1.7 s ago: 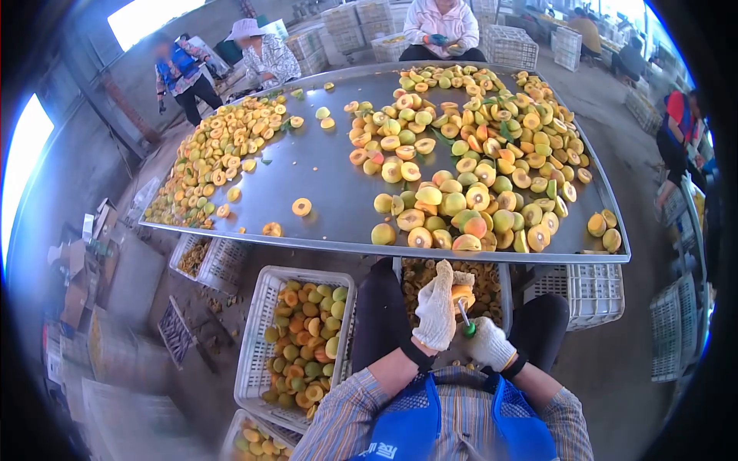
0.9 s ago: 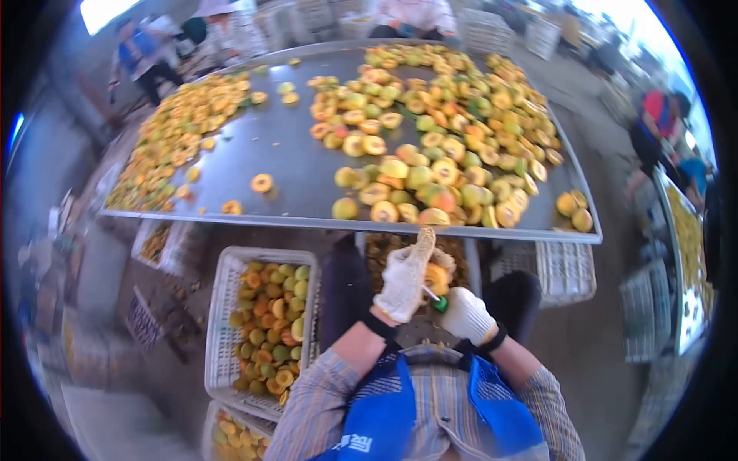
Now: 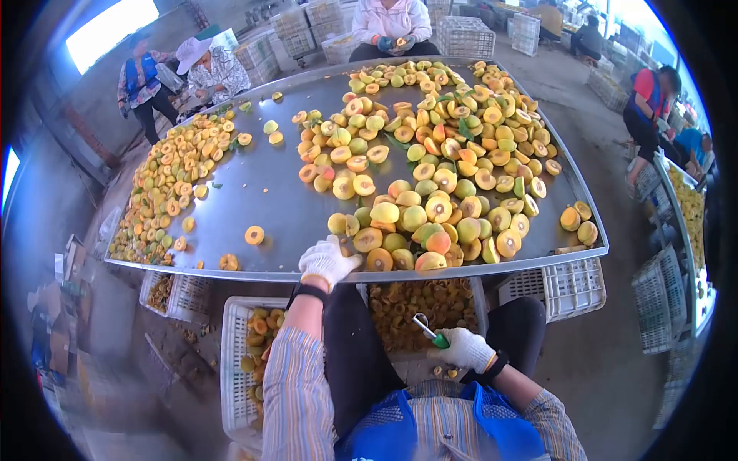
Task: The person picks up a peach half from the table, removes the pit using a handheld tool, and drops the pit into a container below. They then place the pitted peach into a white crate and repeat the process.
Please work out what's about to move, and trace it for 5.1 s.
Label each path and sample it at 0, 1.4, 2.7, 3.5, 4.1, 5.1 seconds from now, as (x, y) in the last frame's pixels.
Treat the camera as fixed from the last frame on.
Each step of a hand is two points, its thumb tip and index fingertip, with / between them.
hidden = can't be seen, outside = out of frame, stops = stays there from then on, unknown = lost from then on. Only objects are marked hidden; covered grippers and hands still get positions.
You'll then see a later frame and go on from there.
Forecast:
green-handled pitting tool: (434, 335) (437, 347) (452, 349) (437, 355) (425, 359) (433, 354)
yellow-green peach half: (340, 249) (433, 338) (448, 352) (449, 358) (449, 363) hidden
left hand: (353, 262)/(332, 244) (409, 311)/(433, 313) (445, 321)/(458, 331) unknown
right hand: (429, 354)/(438, 348) (434, 360)/(432, 353) (444, 360)/(451, 354) unknown

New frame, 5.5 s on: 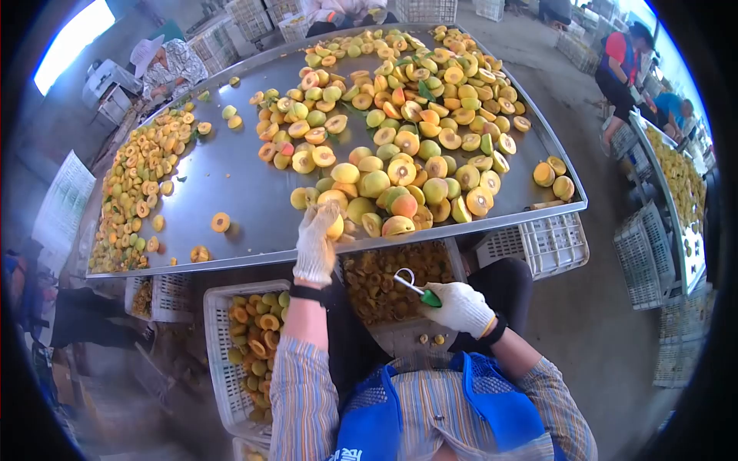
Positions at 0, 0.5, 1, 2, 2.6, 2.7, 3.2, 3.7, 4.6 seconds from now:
green-handled pitting tool: (422, 293) (410, 311) (449, 294) (437, 310) (435, 315) (447, 306) (447, 301) (431, 313) (423, 325)
yellow peach half: (332, 225) (382, 288) (402, 318) (413, 310) (405, 298) (401, 294) (394, 295) (390, 284) (412, 312)
left hand: (340, 214)/(338, 208) (354, 264)/(376, 272) (385, 289)/(413, 299) (389, 291)/(405, 287) (372, 277)/(402, 270) (367, 280)/(396, 266) (387, 285)/(404, 288) (372, 265)/(394, 262) (376, 285)/(416, 288)
right hand: (423, 311)/(423, 293) (407, 328)/(408, 304) (429, 317)/(424, 290) (432, 310)/(428, 283) (431, 329)/(431, 303) (435, 323)/(435, 299) (442, 325)/(443, 293) (437, 325)/(436, 291) (423, 337)/(419, 318)

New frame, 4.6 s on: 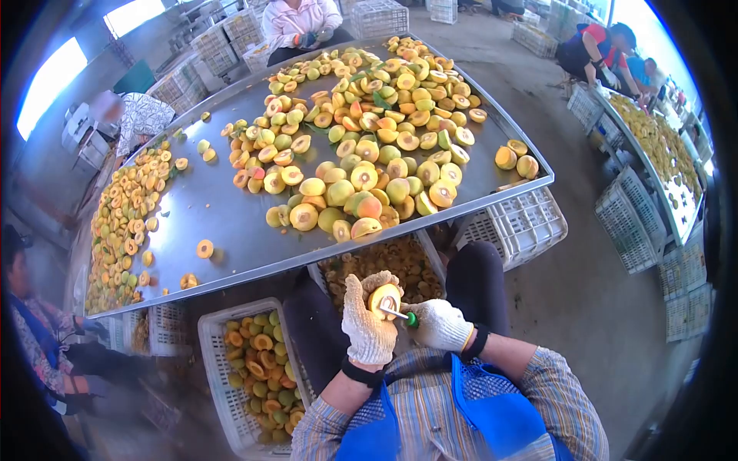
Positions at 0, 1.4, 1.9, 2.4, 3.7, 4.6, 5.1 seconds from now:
green-handled pitting tool: (404, 317) (398, 296) (400, 288) (386, 298) (394, 317) (386, 290) (396, 307)
orange-blushed peach half: (366, 228) (366, 228) (348, 219) (348, 278) (380, 294) (320, 276) hidden
left hand: (346, 280)/(385, 279) (274, 285)/(260, 277) (350, 216)/(339, 209) (314, 259)/(339, 255) (349, 254)/(381, 278) (283, 267)/(312, 258) (325, 239)/(307, 241)
right hand: (406, 329)/(399, 311) (404, 309)/(406, 297) (404, 305)/(402, 284) (383, 312)/(379, 286) (391, 333)/(393, 328) (389, 314)/(388, 306) (402, 312)/(403, 306)

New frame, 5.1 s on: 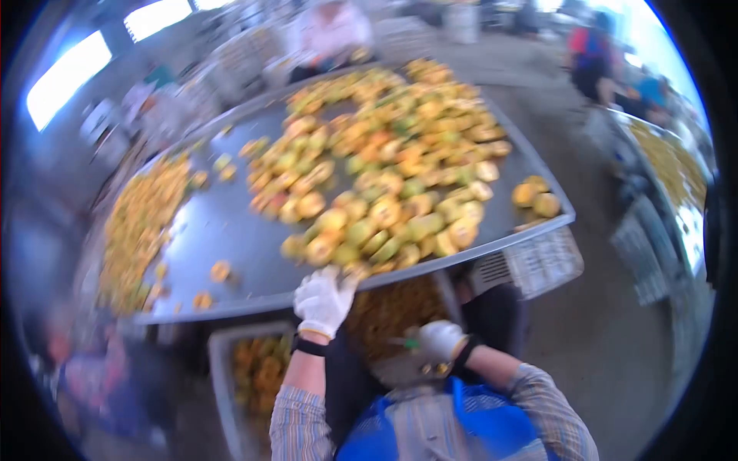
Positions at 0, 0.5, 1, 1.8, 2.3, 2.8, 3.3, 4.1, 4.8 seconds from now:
green-handled pitting tool: (407, 342) (398, 341) (418, 325) (418, 340) (412, 346) (401, 353) (410, 365) (413, 317) (399, 329)
yellow peach half: (355, 272) (329, 262) (363, 315) (398, 336) (396, 341) (408, 348) (396, 354) hidden hidden
green-skinned peach half: (346, 255) (346, 255) (346, 255) (346, 255) (346, 255) (346, 255) (346, 255) (346, 255) (342, 293)
left hand: (342, 278)/(324, 279) (335, 259)/(328, 248) (338, 299)/(362, 295) (371, 319)/(397, 312) (366, 310)/(403, 315) (375, 312)/(406, 336) (388, 307)/(404, 354) (329, 280)/(317, 269) (306, 275)/(339, 271)
right hand: (413, 348)/(415, 342) (408, 353)/(407, 345) (413, 347)/(416, 329) (423, 352)/(420, 336) (415, 364)/(418, 358) (408, 365)/(411, 365) (410, 383)/(408, 380) (418, 329)/(419, 314) (397, 344)/(394, 329)

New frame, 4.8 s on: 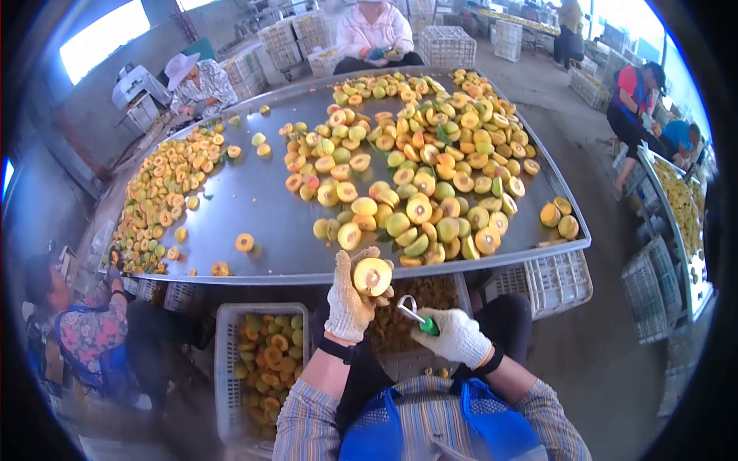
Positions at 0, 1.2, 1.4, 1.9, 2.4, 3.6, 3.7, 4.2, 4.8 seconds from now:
green-handled pitting tool: (421, 320) (438, 313) (465, 298) (440, 324) (425, 333) (422, 349) (424, 343) (414, 354) (420, 322)
green-skinned peach half: (372, 277) (419, 334) (373, 295) (395, 314) (409, 320) (419, 332) (422, 330) (413, 338) (304, 325)
left hand: (341, 253)/(374, 255) (405, 310)/(422, 315) (373, 313)/(378, 268) (366, 297)/(390, 288) (376, 299)/(408, 293) (412, 299)/(428, 313) (417, 299)/(430, 315) (386, 291)/(420, 320) (274, 297)/(299, 309)
right hand: (416, 335)/(416, 320) (436, 328)/(437, 316) (448, 314)/(458, 306) (426, 342)/(432, 325) (426, 344)/(425, 330) (426, 363)/(423, 361) (430, 356)/(428, 353) (407, 367)/(409, 363) (421, 341)/(424, 332)

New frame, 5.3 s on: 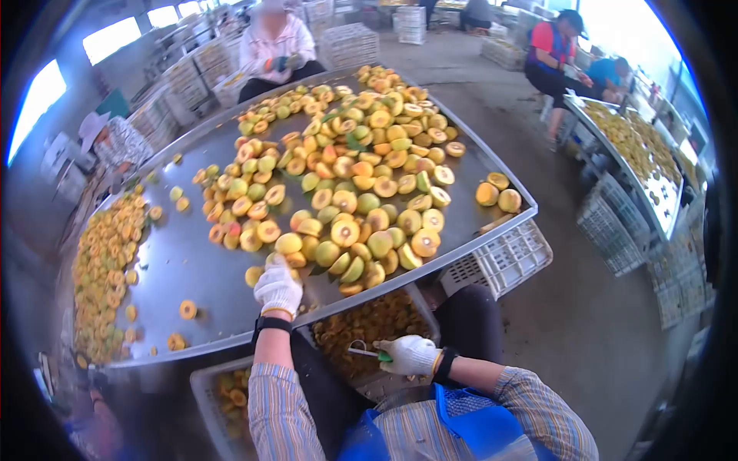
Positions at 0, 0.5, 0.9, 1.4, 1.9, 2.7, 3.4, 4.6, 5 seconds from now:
green-handled pitting tool: (376, 354) (374, 347) (380, 363) (389, 368) (388, 379) (392, 343) (374, 351) (381, 373) (390, 346)
yellow peach half: (280, 266) (299, 318) (351, 364) (375, 379) (372, 380) hidden hidden hidden hidden
orange-fleshed peach half: hidden (281, 316) (281, 316) (281, 316) (281, 316) (281, 316) (290, 312) (362, 363) (286, 370)
left hand: (296, 280)/(279, 264) (283, 311)/(290, 299) (319, 349)/(339, 334) (341, 348)/(371, 347) (353, 352)/(373, 351) (241, 368)/(230, 367) (264, 309)/(288, 297) (309, 340)/(359, 355) (250, 355)/(279, 357)
right hand: (383, 365)/(378, 349) (372, 367)/(369, 342) (378, 378)/(379, 354) (393, 379)/(389, 370) (383, 402)/(375, 399) (395, 358)/(401, 348) (373, 369)/(370, 344) (378, 399)/(380, 391) (395, 365)/(396, 350)

